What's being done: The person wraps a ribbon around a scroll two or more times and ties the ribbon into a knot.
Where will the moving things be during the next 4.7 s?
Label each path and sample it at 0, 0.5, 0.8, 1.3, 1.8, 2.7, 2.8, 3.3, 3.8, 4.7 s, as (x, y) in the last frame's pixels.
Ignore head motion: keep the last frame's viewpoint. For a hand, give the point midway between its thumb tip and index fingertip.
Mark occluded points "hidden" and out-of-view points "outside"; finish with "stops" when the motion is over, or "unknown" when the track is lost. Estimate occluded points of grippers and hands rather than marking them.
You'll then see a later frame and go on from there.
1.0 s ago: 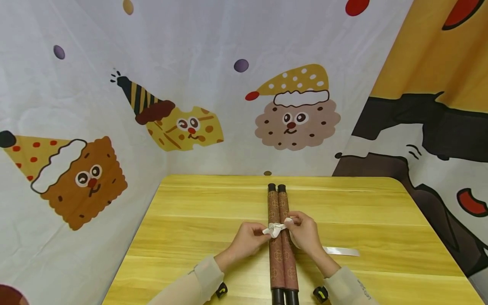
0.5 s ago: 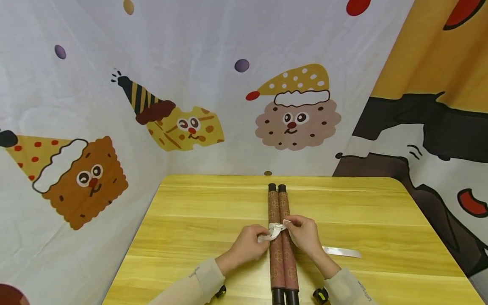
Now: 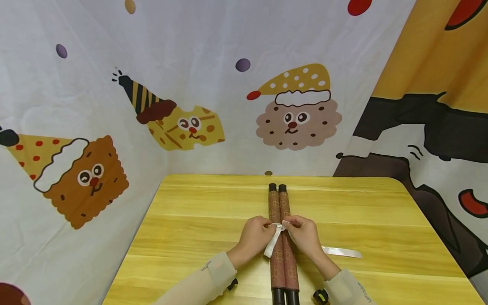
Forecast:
left hand: (276, 227) (277, 230) (277, 226) (276, 222) (279, 226) (280, 234) (280, 235) (280, 239) unknown
right hand: (285, 222) (285, 223) (284, 224) (279, 226) (278, 225) (279, 223) (277, 223) (274, 226) unknown

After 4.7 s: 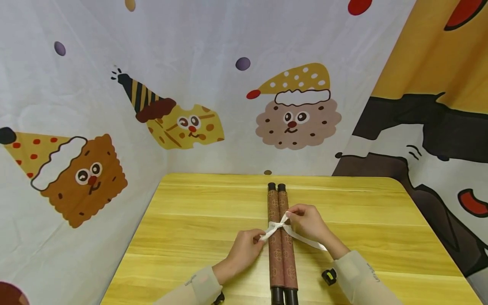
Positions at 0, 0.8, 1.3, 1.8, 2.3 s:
left hand: (268, 241) (259, 239) stops
right hand: (288, 215) (297, 213) (302, 211) (305, 215) (307, 215)

